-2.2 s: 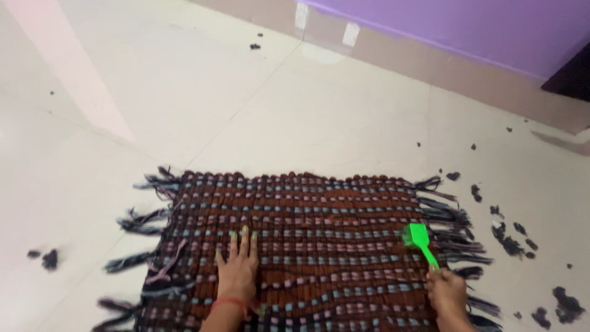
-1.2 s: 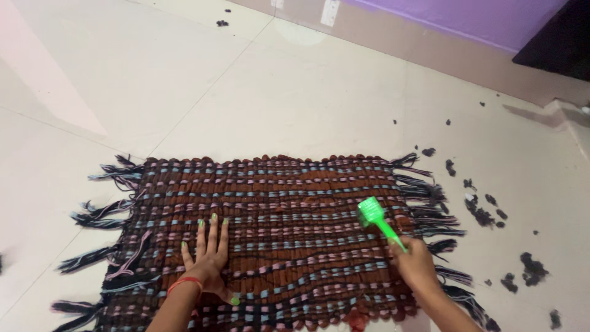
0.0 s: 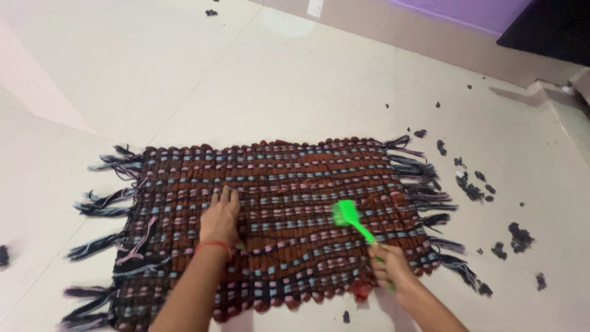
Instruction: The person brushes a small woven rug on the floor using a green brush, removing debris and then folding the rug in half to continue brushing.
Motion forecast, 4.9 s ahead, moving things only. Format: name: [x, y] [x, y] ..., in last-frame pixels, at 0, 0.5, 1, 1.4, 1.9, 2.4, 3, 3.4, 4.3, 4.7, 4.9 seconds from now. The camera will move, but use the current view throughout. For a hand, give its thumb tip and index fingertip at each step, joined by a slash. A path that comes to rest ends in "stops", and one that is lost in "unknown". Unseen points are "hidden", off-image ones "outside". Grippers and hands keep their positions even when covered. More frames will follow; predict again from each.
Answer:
green scrub brush: [354, 221] [280, 207] [351, 221] [350, 180] [287, 182] [381, 171] [263, 163] [364, 169] [300, 148] [367, 154] [299, 162]
left hand: [239, 245]/[232, 193] [240, 243]/[238, 198] [242, 237]/[240, 200] [243, 190]/[239, 182] [235, 211]/[231, 179] [235, 212]/[230, 176] [245, 209]/[232, 177] stops
right hand: [373, 247]/[371, 257] [301, 234]/[301, 248] [382, 246]/[381, 257] [355, 211]/[353, 217] [313, 199]/[311, 213] [383, 196]/[377, 204] [285, 182]/[282, 193] [366, 186]/[361, 196] [319, 164]/[318, 175] [363, 171]/[361, 181] [307, 188]/[307, 194]

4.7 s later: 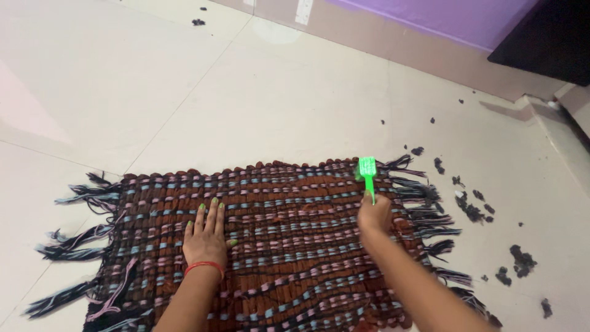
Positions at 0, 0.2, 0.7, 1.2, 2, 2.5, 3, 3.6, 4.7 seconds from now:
green scrub brush: [368, 176] [296, 186] [335, 206] [375, 195] [360, 221] [248, 181] [316, 201] [335, 187] [343, 188]
left hand: [233, 241]/[222, 204] [232, 241]/[222, 203] [234, 241]/[222, 203] [232, 241]/[221, 204] [234, 239]/[223, 202] [231, 241]/[221, 204] [232, 240]/[222, 203] [260, 273]/[216, 213] [257, 282]/[228, 210]
right hand: [364, 195]/[361, 205] [305, 215]/[305, 221] [359, 232]/[354, 241] [376, 228]/[370, 235] [387, 242]/[385, 256] [266, 199]/[263, 207] [343, 221]/[342, 234] [357, 214]/[353, 226] [350, 216]/[344, 217]

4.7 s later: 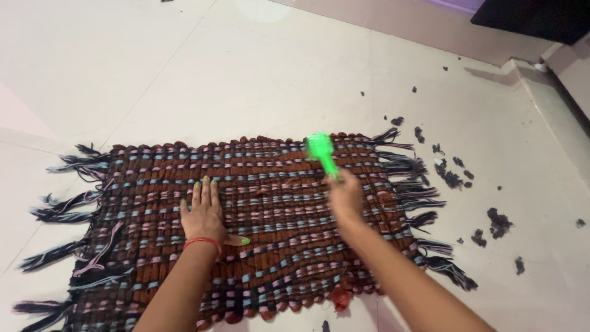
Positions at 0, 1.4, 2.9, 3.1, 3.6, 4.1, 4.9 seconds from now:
green scrub brush: [324, 155] [253, 202] [342, 171] [299, 146] [278, 168] [341, 170] [330, 195]
left hand: [243, 246]/[212, 179] [249, 236]/[217, 190] [215, 206]/[217, 195] [227, 225]/[210, 176] [233, 227]/[210, 172] stops
right hand: [331, 181]/[326, 182] [273, 224]/[271, 233] [353, 198]/[346, 204] [307, 174]/[301, 178] [303, 189]/[299, 197] [345, 201]/[342, 203] [359, 216]/[356, 228]

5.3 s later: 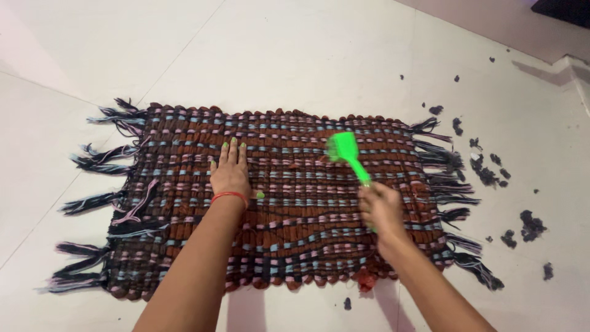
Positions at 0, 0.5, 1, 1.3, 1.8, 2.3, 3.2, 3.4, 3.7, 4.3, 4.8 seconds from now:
green scrub brush: [351, 157] [333, 174] [378, 160] [284, 168] [377, 182] [317, 172] [384, 172] [382, 177] [391, 176] [395, 171] [314, 142]
brown woven rug with tassels: [275, 193] [275, 193] [275, 193] [275, 193] [275, 193] [275, 193] [271, 191] [275, 188] [300, 187] [328, 190] [320, 193]
left hand: [261, 198]/[242, 143] [263, 181]/[240, 152] [262, 181]/[240, 152] [260, 182]/[239, 153] [259, 179]/[238, 154] [257, 180]/[238, 154] [175, 186]/[118, 182] [177, 169]/[148, 168] [265, 143]/[257, 136] [297, 173]/[289, 164] [279, 203]/[269, 142]
right hand: [365, 191]/[358, 196] [357, 199]/[352, 209] [386, 193]/[379, 196] [308, 191]/[305, 200] [389, 206]/[385, 219] [337, 201]/[331, 210] [389, 197]/[384, 210] [391, 204]/[387, 215] [398, 204]/[394, 216] [401, 199]/[397, 210] [332, 172]/[328, 182]

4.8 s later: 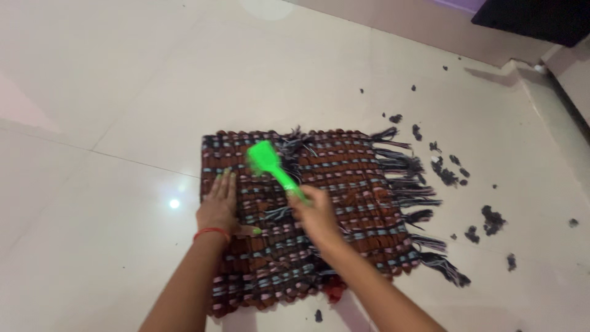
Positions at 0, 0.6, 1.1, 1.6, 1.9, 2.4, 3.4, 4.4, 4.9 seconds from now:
green scrub brush: [272, 167] [323, 191] [293, 168] [313, 184] [393, 177] [240, 166] [250, 163] [249, 187] [353, 189]
left hand: [248, 231]/[232, 171] [243, 235]/[219, 175] [243, 240]/[225, 181] [245, 255]/[219, 180] stops
right hand: [292, 194]/[290, 205] [345, 210]/[343, 221] [309, 198]/[307, 203] [327, 211]/[322, 217] [383, 201]/[380, 209] [261, 185]/[263, 200] [272, 178]/[274, 192] [275, 204]/[274, 218] [369, 214]/[364, 222]

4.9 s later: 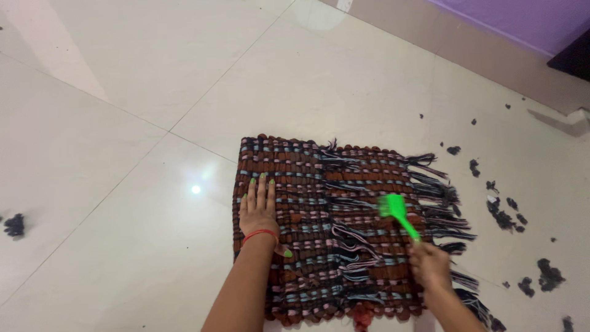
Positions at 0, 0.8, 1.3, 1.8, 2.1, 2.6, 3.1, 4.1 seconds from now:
green scrub brush: [400, 214] [361, 238] [410, 221] [320, 201] [402, 214] [318, 150] [361, 168] [383, 225]
right hand: [414, 244]/[407, 251] [386, 269]/[382, 280] [412, 257]/[406, 259] [338, 223]/[339, 242] [410, 238]/[404, 252] [334, 174]/[330, 185] [374, 187]/[370, 201] [400, 252]/[396, 268]

